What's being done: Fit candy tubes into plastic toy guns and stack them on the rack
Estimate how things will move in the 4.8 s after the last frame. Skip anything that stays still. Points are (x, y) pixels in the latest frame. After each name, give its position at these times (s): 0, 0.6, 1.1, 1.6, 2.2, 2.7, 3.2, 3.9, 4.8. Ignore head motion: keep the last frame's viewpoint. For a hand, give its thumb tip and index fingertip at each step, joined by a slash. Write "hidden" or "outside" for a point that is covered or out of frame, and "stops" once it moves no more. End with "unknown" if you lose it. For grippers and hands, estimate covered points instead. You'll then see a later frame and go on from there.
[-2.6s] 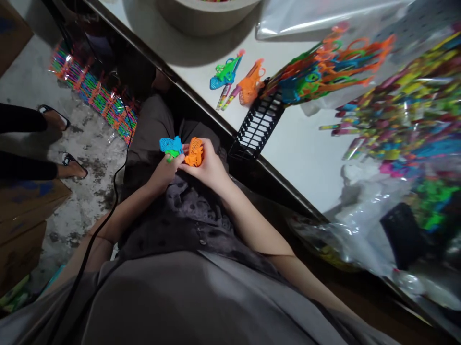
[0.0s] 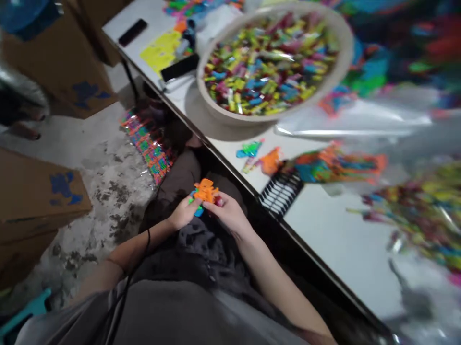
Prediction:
orange toy gun: (207, 192) (208, 197) (207, 186) (208, 192) (207, 194) (200, 189) (187, 169) (189, 170) (203, 181)
blue and green toy gun: (196, 203) (192, 189) (199, 192) (199, 192) (199, 194) (194, 193) (185, 175) (188, 180) (200, 181)
pink and yellow candy tube: (219, 201) (228, 193) (217, 197) (219, 190) (217, 193) (209, 194) (203, 180) (202, 191) (214, 198)
yellow candy tube: hidden hidden hidden hidden hidden hidden hidden (228, 150) (224, 185)
left hand: (203, 196)/(208, 194) (202, 194)/(199, 194) (199, 187)/(202, 184) (202, 191)/(205, 188) (202, 193)/(203, 190) (197, 190)/(197, 187) (186, 172)/(188, 170) (188, 174)/(192, 178) (203, 182)/(203, 180)
right hand: (202, 202)/(210, 201) (215, 193)/(216, 192) (209, 193)/(212, 195) (218, 188)/(219, 189) (213, 195)/(215, 196) (205, 196)/(208, 198) (229, 125)/(227, 126) (224, 145)/(222, 148) (218, 185)/(220, 183)

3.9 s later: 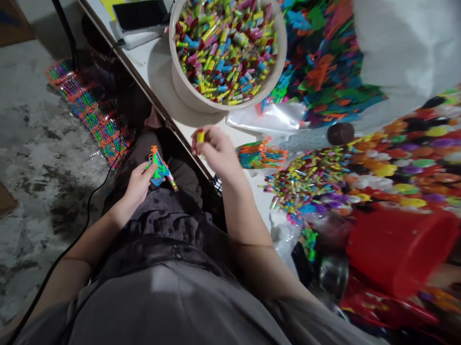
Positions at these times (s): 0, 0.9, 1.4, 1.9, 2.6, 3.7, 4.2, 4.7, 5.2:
orange toy gun: (158, 159) (170, 170) (166, 169) (164, 169) (147, 157) (196, 165) (229, 158) (237, 142) (238, 149)
blue and green toy gun: (157, 171) (167, 171) (167, 173) (166, 179) (225, 165) (248, 158) stops
pink and yellow candy tube: (172, 183) (181, 188) hidden hidden (147, 183) (183, 172) (219, 151) hidden hidden
yellow candy tube: (200, 139) (192, 175) (186, 176) (182, 184) (228, 178) hidden hidden hidden hidden
left hand: (159, 164)/(160, 168) (171, 172)/(169, 170) (171, 173)/(168, 173) (172, 174)/(169, 175) (155, 165)/(145, 150) (193, 179)/(183, 155) (224, 162)/(221, 153) (237, 150)/(236, 144) (234, 152)/(236, 146)
right hand: (197, 133)/(193, 136) (187, 176)/(187, 173) (181, 178)/(182, 176) (181, 181)/(180, 182) (221, 173)/(226, 169) (243, 163)/(248, 164) (242, 162)/(245, 165) (243, 162)/(245, 163) (244, 161)/(244, 167)

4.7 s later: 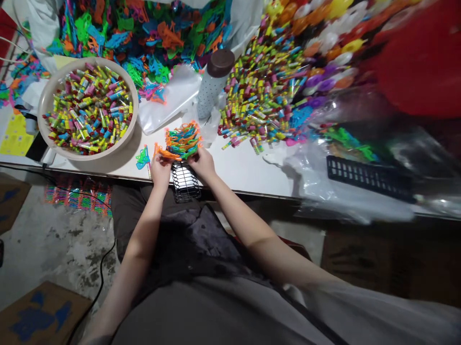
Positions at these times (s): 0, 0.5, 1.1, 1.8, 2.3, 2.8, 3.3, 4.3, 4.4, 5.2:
blue and green toy gun: (143, 158) (143, 158) (143, 158) (143, 158) (143, 158) (145, 164) (139, 169) (152, 184) (153, 184) (168, 184)
orange toy gun: (157, 160) (157, 160) (157, 160) (157, 160) (157, 160) (157, 160) (157, 160) (158, 178) (160, 179) (204, 163)
left hand: (173, 159)/(167, 156) (173, 161)/(169, 157) (172, 159)/(168, 158) (171, 162)/(169, 161) (174, 161)/(170, 158) (156, 176)/(157, 169) (146, 182)/(143, 174) (161, 200)/(156, 196) (165, 202)/(159, 195) (164, 193)/(159, 191)
right hand: (189, 159)/(192, 158) (189, 158)/(194, 162) (187, 156)/(192, 158) (187, 159)/(192, 160) (188, 161)/(192, 163) (191, 164)/(194, 164) (185, 188)/(190, 192) (158, 198)/(159, 195) (160, 200)/(161, 196) (202, 165)/(204, 164)

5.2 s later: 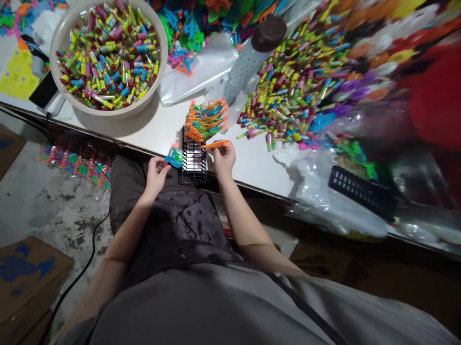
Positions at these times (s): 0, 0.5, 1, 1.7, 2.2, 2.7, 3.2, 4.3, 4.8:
blue and green toy gun: (174, 158) (185, 139) (194, 139) (190, 140) hidden hidden hidden hidden hidden
orange toy gun: (215, 145) (218, 143) (213, 142) (218, 134) (222, 135) (219, 137) hidden hidden hidden
black plastic rack: (194, 158) (194, 158) (194, 158) (194, 158) (194, 158) (190, 160) (171, 163) hidden hidden
left hand: (169, 165)/(164, 163) (185, 142)/(179, 141) (187, 144)/(184, 142) (186, 145)/(185, 142) (186, 145)/(185, 141) (183, 145)/(183, 140) (169, 146)/(168, 141) (178, 156)/(178, 153) (180, 159)/(178, 151)
right hand: (213, 145)/(216, 146) (207, 144)/(208, 145) (205, 145)/(207, 146) (201, 145)/(205, 142) (204, 145)/(207, 142) (201, 148)/(205, 146) (182, 146)/(206, 126) unknown

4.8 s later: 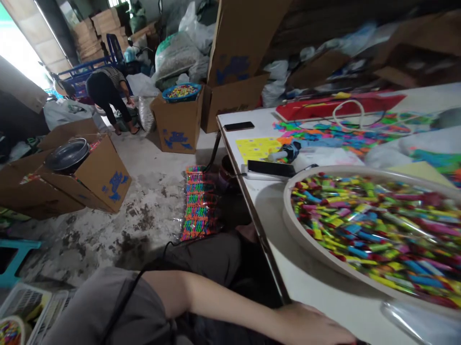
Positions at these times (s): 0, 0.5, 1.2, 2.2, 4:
left hand: outside outside (249, 244)/(247, 229) (248, 245)/(251, 235) (254, 247)/(253, 232)

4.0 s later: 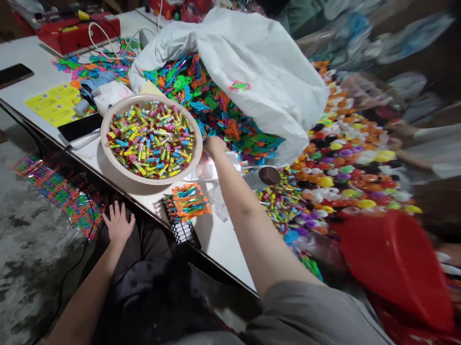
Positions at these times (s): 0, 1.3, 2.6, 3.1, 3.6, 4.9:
pink and blue-green toy guns: hidden (208, 193) (130, 268) (133, 265) (145, 270) (148, 279)
blue and yellow candy tubes: hidden (226, 210) (173, 269) (164, 262) (170, 261) (168, 268)
left hand: (131, 215)/(122, 203) (126, 225)/(123, 212) (130, 268)/(133, 248) (135, 269)/(138, 257) unknown
right hand: (202, 147)/(205, 145) (199, 213)/(199, 206) (154, 284)/(157, 271) (158, 273)/(154, 256) (156, 267)/(159, 258) (159, 277)/(166, 268)

